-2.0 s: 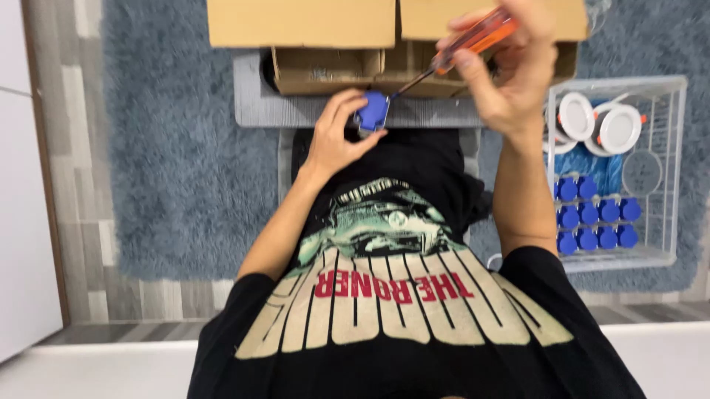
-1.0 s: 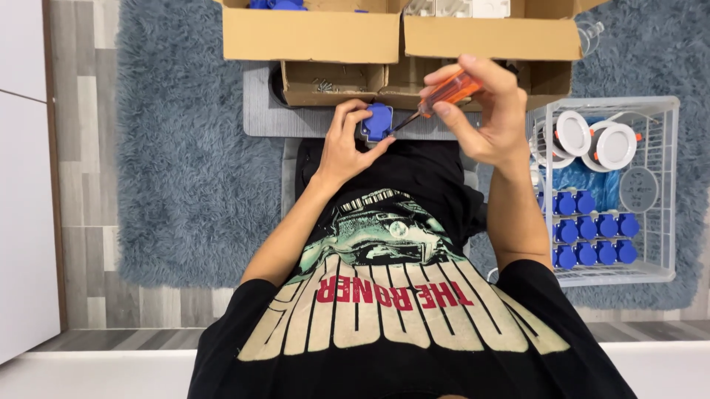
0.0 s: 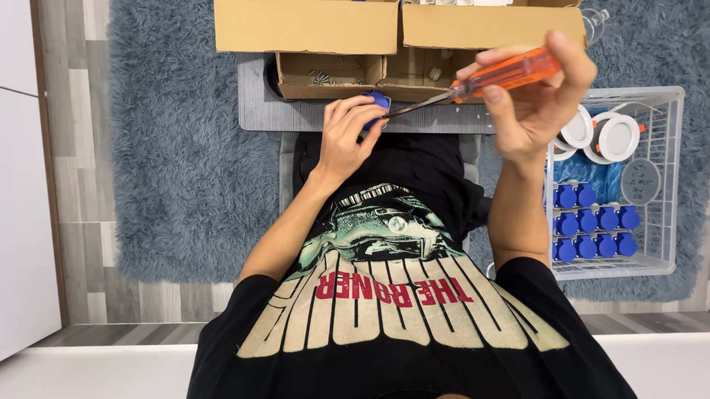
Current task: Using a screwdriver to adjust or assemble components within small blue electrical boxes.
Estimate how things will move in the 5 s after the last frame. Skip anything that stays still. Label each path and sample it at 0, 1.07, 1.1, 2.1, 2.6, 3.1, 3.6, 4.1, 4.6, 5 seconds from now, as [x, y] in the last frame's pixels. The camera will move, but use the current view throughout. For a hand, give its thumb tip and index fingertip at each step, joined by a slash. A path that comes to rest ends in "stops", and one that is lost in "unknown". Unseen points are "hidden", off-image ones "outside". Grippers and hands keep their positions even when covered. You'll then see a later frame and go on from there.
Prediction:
orange-handled screwdriver: [488, 80] [513, 99] [510, 100] [470, 91] [463, 88] [442, 87] [442, 82] [438, 79] [430, 89] [430, 80]
right hand: [487, 81]/[556, 41] [520, 104]/[603, 70] [517, 107]/[597, 74] [461, 99]/[511, 56] [455, 94]/[506, 53] [441, 100]/[460, 48] [411, 89]/[447, 32] [416, 96]/[440, 35] [431, 105]/[425, 48] [395, 89]/[425, 38]

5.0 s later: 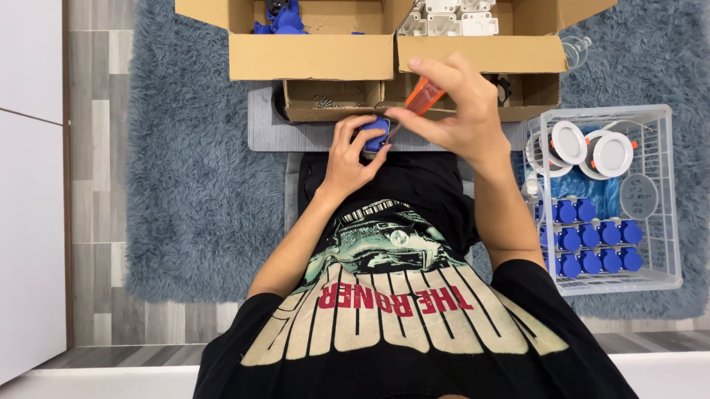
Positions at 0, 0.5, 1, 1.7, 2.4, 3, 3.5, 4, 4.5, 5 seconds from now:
orange-handled screwdriver: [420, 99] [422, 100] [422, 97] [426, 99] [429, 98] [429, 109] [418, 102] [415, 107] [408, 112] [418, 101]
right hand: [390, 108]/[413, 62] [422, 118]/[414, 64] [380, 91]/[418, 47] [394, 108]/[411, 62] [412, 115]/[417, 65] [439, 125]/[418, 66] [380, 108]/[407, 57] [404, 127]/[400, 84] [415, 129]/[396, 93] [393, 114]/[411, 64]

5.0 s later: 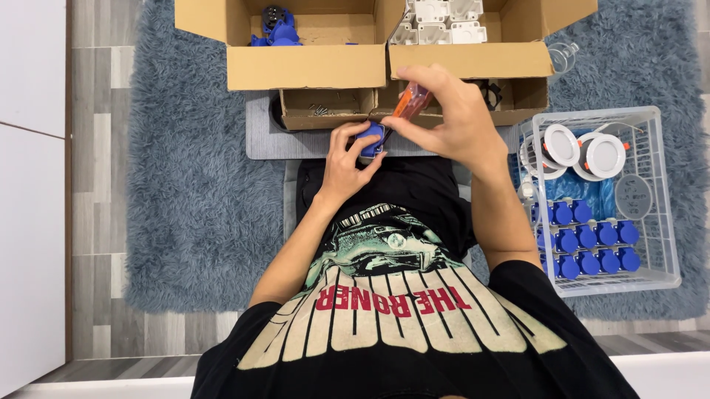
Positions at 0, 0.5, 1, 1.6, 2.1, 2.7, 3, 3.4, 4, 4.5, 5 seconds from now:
orange-handled screwdriver: [408, 104] [414, 118] [422, 97] [395, 95] [437, 115] [443, 122] [444, 122] [443, 123] [378, 148] [308, 121] [284, 92]
left hand: [382, 153]/[377, 136] [381, 153]/[377, 137] [385, 155]/[377, 137] [381, 155]/[373, 134] [324, 136]/[317, 115] [329, 147]/[328, 135] [327, 146]/[330, 135] [330, 149]/[332, 140] [375, 161]/[373, 133] [321, 132]/[282, 91] [307, 106]/[250, 69]
right hand: [385, 118]/[401, 70] [392, 120]/[410, 78] [419, 95]/[449, 73] [387, 102]/[409, 82] [449, 114]/[490, 96] [457, 119]/[495, 100] [458, 119]/[496, 99] [452, 126]/[496, 98] [366, 160]/[388, 122] [359, 150]/[365, 133] [364, 152]/[364, 145]

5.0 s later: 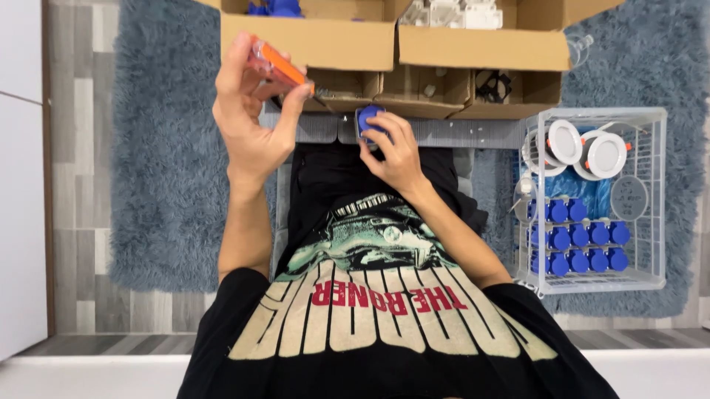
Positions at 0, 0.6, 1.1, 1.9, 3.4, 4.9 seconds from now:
orange-handled screwdriver: [284, 72] [325, 62] [345, 54] [352, 58] [360, 63] [360, 63]
left hand: [308, 88]/[246, 42] [340, 73]/[298, 28] [367, 71]/[340, 16] [356, 58]/[358, 16] [379, 73]/[374, 32] [372, 67]/[372, 29]

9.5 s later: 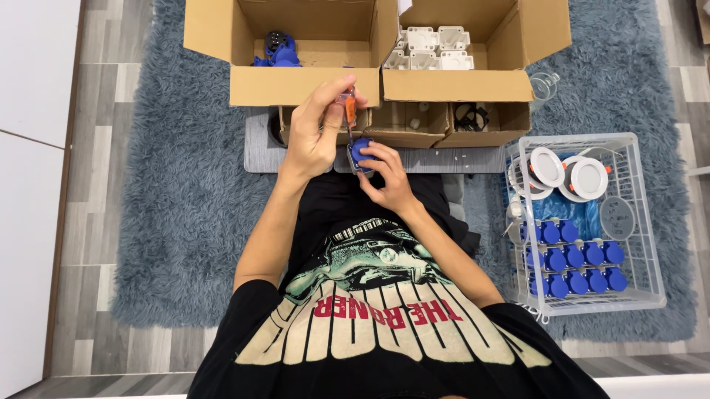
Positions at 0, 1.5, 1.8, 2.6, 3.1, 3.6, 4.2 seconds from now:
orange-handled screwdriver: [348, 111] [349, 110] [347, 105] [352, 111] [352, 110] [350, 105] [282, 105]
left hand: [345, 104]/[353, 79] [347, 110]/[356, 76] [356, 114]/[354, 73] [352, 110]/[353, 79] [350, 106]/[353, 73] [363, 119]/[351, 73] [303, 107]/[245, 90]

